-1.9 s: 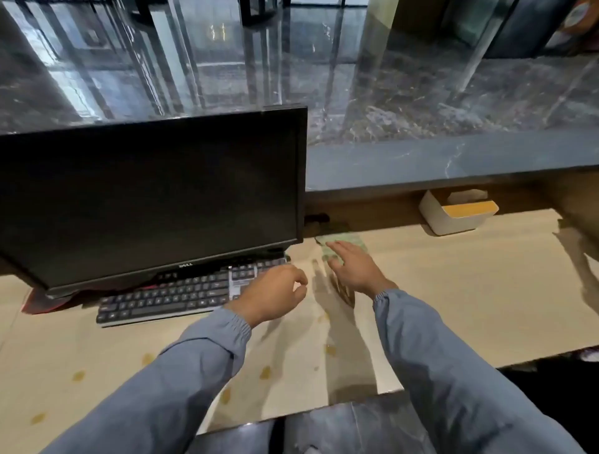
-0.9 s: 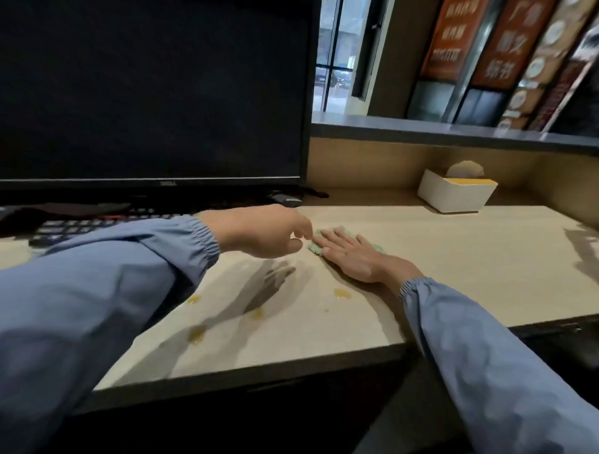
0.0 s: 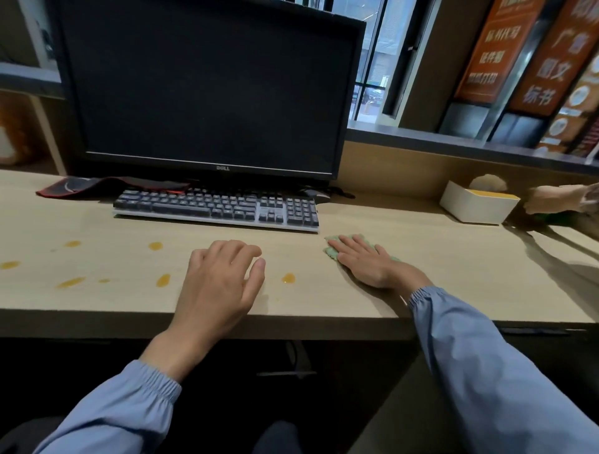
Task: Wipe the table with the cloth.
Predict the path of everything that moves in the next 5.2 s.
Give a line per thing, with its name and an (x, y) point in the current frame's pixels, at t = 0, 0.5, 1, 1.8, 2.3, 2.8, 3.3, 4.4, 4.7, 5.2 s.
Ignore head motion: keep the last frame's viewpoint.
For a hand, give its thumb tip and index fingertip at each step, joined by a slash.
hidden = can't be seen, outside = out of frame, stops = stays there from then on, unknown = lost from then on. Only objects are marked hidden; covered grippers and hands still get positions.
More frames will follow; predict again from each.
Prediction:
light green cloth: (352, 251) (331, 210) (351, 263) (274, 245) (339, 251) (271, 250) (310, 278) (257, 274) (176, 261) (204, 241)
left hand: (257, 263)/(254, 261) (252, 259)/(248, 255) (254, 259)/(248, 255) (241, 253)/(241, 256) (241, 253)/(241, 261) (234, 253)/(235, 257) (189, 287)/(198, 278) (128, 323)/(127, 309) (110, 330)/(108, 308) (84, 327)/(79, 304)
right hand: (340, 251)/(331, 236) (326, 215)/(321, 207) (342, 272)/(327, 252) (266, 255)/(251, 239) (329, 258)/(317, 241) (264, 255)/(252, 240) (291, 287)/(283, 263) (229, 280)/(223, 258) (147, 271)/(144, 250) (186, 246)/(182, 230)

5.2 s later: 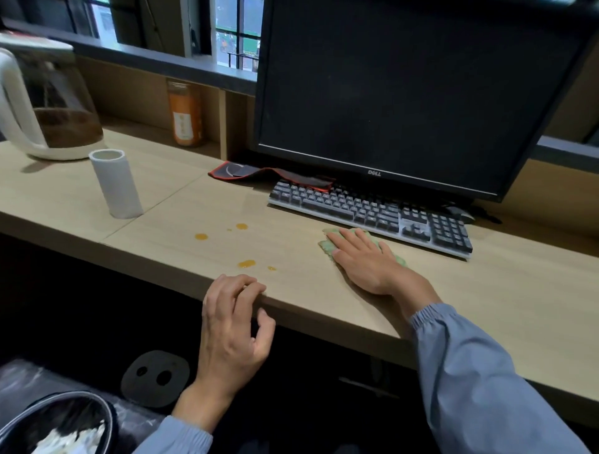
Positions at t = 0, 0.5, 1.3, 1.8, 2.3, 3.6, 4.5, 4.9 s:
light green cloth: (354, 247) (333, 243) (232, 215) (292, 265) (213, 238) (193, 201) (194, 252) (205, 252)
left hand: (256, 309)/(255, 286) (220, 295)/(215, 275) (186, 288)/(189, 266) (185, 296)/(188, 267) (156, 297)/(153, 262) (119, 271)/(121, 234) (125, 298)/(122, 260) (124, 312)/(119, 276)
right hand: (339, 249)/(331, 231) (318, 250)/(308, 229) (228, 224)/(216, 208) (281, 280)/(260, 257) (192, 252)/(181, 231) (182, 215)/(165, 202) (182, 276)/(157, 249) (181, 278)/(166, 245)

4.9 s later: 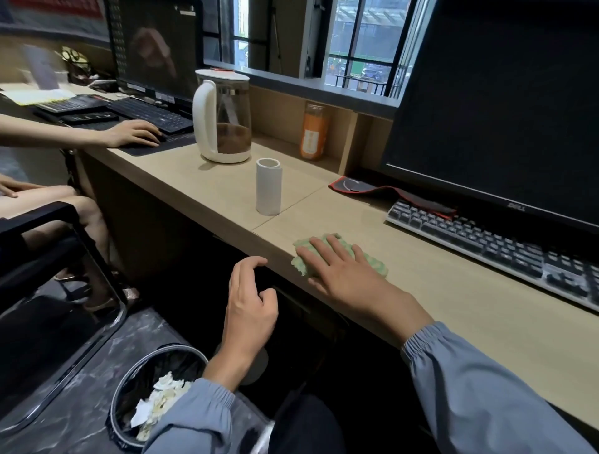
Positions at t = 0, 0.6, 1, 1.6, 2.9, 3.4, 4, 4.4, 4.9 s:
light green cloth: (332, 256) (296, 241) (357, 272) outside outside outside outside outside outside
left hand: (263, 292)/(265, 262) (245, 280)/(247, 251) (298, 296)/(308, 266) (484, 365)/(492, 338) outside outside outside outside outside
right hand: (310, 275)/(301, 243) (281, 257)/(264, 225) (347, 291)/(324, 254) (595, 440)/(574, 379) outside outside outside outside outside

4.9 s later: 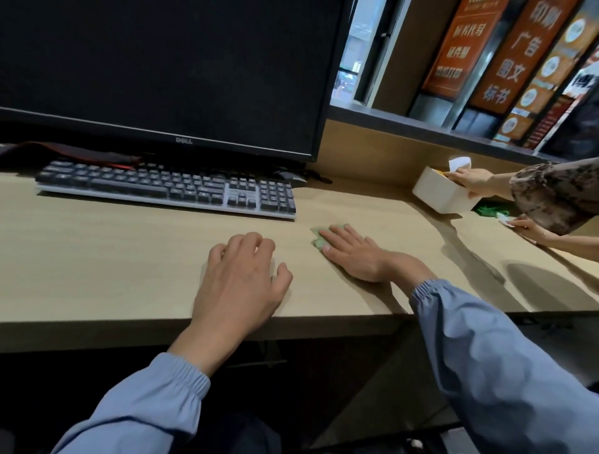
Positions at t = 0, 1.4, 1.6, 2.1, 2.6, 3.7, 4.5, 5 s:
light green cloth: (335, 241) (316, 229) (324, 243) (312, 203) (309, 193) (320, 221) (328, 193) (365, 260)
right hand: (322, 243)/(320, 226) (308, 239)/(306, 222) (310, 250)/(306, 232) (306, 207)/(302, 197) (305, 197)/(303, 188) (316, 225)/(312, 212) (324, 192)/(326, 189) (357, 269)/(348, 247)

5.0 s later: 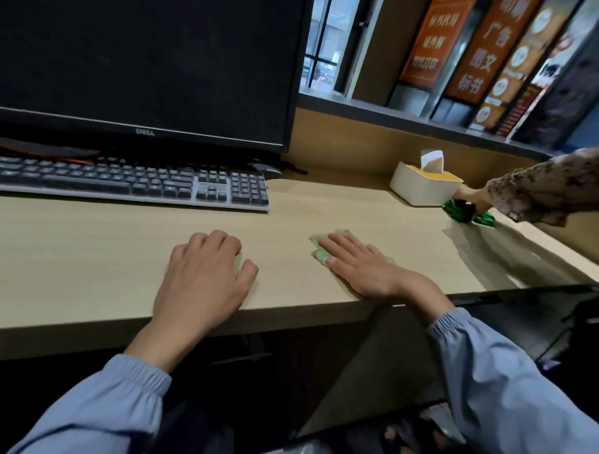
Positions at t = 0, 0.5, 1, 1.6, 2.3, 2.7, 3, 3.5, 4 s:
light green cloth: (339, 249) (245, 245) (228, 230) (169, 235) outside outside outside outside (237, 242)
left hand: (246, 256)/(239, 251) (200, 239)/(208, 231) (80, 240)/(88, 232) outside outside outside outside outside (46, 252)/(77, 250)
right hand: (331, 258)/(322, 237) (213, 262)/(203, 234) (220, 239)/(213, 220) (148, 247)/(137, 224) outside outside outside outside (229, 251)/(224, 230)

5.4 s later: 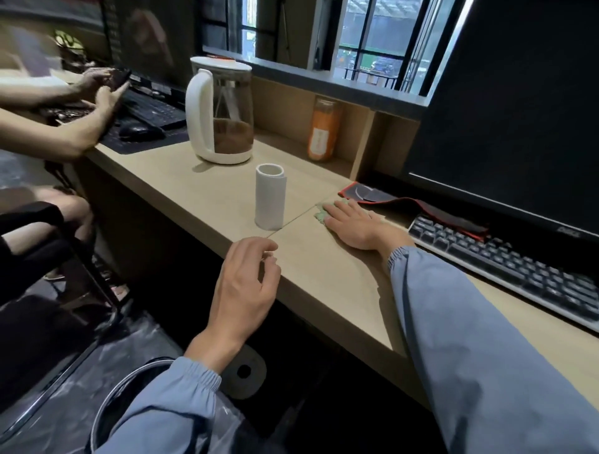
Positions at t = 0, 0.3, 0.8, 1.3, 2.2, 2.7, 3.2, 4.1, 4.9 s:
light green cloth: (335, 213) (325, 214) (309, 253) (289, 262) outside outside outside outside outside
left hand: (267, 259)/(273, 250) (257, 260)/(262, 250) (235, 282)/(243, 269) (236, 289)/(245, 277) outside outside outside outside outside
right hand: (325, 217)/(325, 204) (316, 218)/(315, 205) (288, 263)/(280, 241) (271, 282)/(258, 247) outside outside outside outside outside

